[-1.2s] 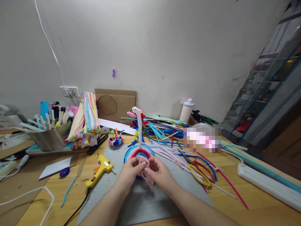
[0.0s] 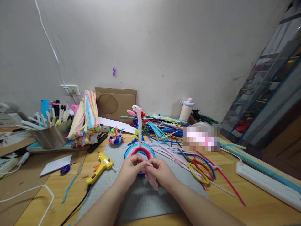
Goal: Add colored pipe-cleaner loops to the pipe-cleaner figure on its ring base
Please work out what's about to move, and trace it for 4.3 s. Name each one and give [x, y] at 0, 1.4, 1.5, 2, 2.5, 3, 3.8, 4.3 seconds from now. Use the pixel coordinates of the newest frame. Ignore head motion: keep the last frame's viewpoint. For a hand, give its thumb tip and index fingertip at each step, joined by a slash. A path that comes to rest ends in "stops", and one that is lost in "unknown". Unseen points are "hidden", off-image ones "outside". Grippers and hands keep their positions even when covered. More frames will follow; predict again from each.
light pink pipe-cleaner loop piece: [150, 174] [145, 155] [144, 156] [142, 158] [141, 160] [142, 159] [147, 170] [147, 169]
left hand: [147, 162]/[146, 164] [139, 153]/[139, 152] [140, 153]/[140, 152] [146, 159]/[147, 158] [148, 161]/[148, 160] [144, 159]/[145, 158] [149, 162]/[147, 166] [149, 162]/[146, 165]
right hand: [144, 166]/[146, 170] [153, 153]/[153, 157] [152, 154]/[152, 158] [148, 161]/[148, 161] [147, 160]/[148, 163] [148, 160]/[149, 161] [146, 165]/[147, 169] [145, 165]/[145, 170]

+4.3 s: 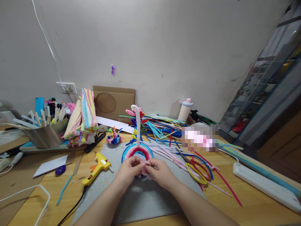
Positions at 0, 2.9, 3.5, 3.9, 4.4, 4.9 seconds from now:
light pink pipe-cleaner loop piece: [145, 169] [142, 153] [144, 154] [144, 154] [141, 157] [142, 159]
left hand: [147, 163]/[144, 165] [133, 152]/[132, 152] [140, 156]/[137, 156] [140, 157]/[139, 153] [143, 158]/[142, 155] [142, 158]/[146, 156]
right hand: [143, 165]/[143, 171] [163, 149]/[161, 141] [153, 150]/[152, 151] [152, 152]/[151, 154] [148, 159]/[145, 161] [149, 157]/[147, 165]

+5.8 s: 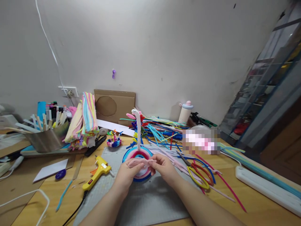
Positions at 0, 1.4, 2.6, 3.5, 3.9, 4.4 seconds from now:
light pink pipe-cleaner loop piece: [140, 163] [143, 154] [145, 163] [149, 160] [149, 166] [149, 166]
left hand: [145, 165]/[146, 162] [134, 154]/[133, 153] [142, 161]/[141, 162] [145, 163]/[143, 161] [148, 167]/[147, 164] [148, 168]/[147, 167]
right hand: [149, 162]/[149, 163] [155, 153]/[153, 156] [147, 162]/[147, 166] [151, 163]/[151, 156] [149, 166]/[149, 168] [149, 165]/[150, 167]

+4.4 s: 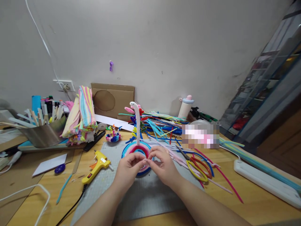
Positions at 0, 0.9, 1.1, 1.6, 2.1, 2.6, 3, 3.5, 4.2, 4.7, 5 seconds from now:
light pink pipe-cleaner loop piece: [149, 160] [150, 158] [149, 158] [149, 161] [150, 161] [150, 161] [145, 145] [151, 154] stops
left hand: [147, 162]/[146, 161] [145, 157]/[144, 157] [144, 157]/[144, 157] [147, 161]/[146, 160] [148, 163]/[147, 162] [149, 163]/[147, 162] [137, 151]/[134, 151] [150, 162]/[146, 162] [149, 160]/[147, 167] [151, 163]/[150, 167] [150, 162]/[148, 169]
right hand: [148, 160]/[149, 162] [149, 158]/[147, 157] [149, 157]/[148, 154] [148, 161]/[149, 162] [149, 161]/[149, 163] [148, 161]/[148, 163] [160, 145]/[160, 140] [155, 146]/[150, 150] [158, 145]/[157, 146] [159, 146]/[156, 147] [161, 146]/[158, 149]

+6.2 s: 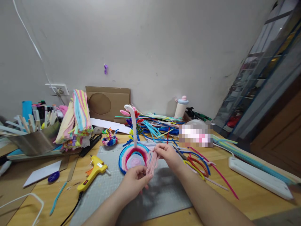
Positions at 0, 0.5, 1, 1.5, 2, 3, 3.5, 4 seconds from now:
light pink pipe-cleaner loop piece: [151, 163] [136, 153] [133, 156] [132, 158] [135, 157] [139, 154] stops
left hand: [154, 175]/[153, 176] [143, 161]/[139, 162] [136, 156]/[136, 158] [140, 160]/[140, 164] [132, 154]/[133, 153] [131, 154]/[131, 156] [132, 154]/[130, 159] [136, 158]/[135, 160]
right hand: [154, 147]/[152, 152] [144, 158]/[143, 162] [141, 165]/[143, 169] [141, 162]/[141, 171] [144, 159]/[145, 168] [152, 157]/[147, 155] [153, 153]/[149, 154] [153, 150]/[151, 155]

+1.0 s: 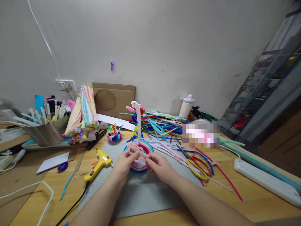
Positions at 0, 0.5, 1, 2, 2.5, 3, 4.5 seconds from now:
light pink pipe-cleaner loop piece: [137, 151] [136, 153] [139, 153] [143, 150] [145, 149] [145, 150] [137, 156]
left hand: [141, 152]/[140, 154] [144, 156]/[144, 159] [137, 149]/[138, 148] [135, 149]/[135, 152] [137, 150]/[134, 154] [140, 153]/[139, 155] [138, 151]/[135, 147]
right hand: [145, 160]/[147, 165] [145, 158]/[145, 166] [148, 155]/[149, 164] [156, 153]/[151, 151] [157, 150]/[153, 150] [157, 147]/[155, 152] unknown

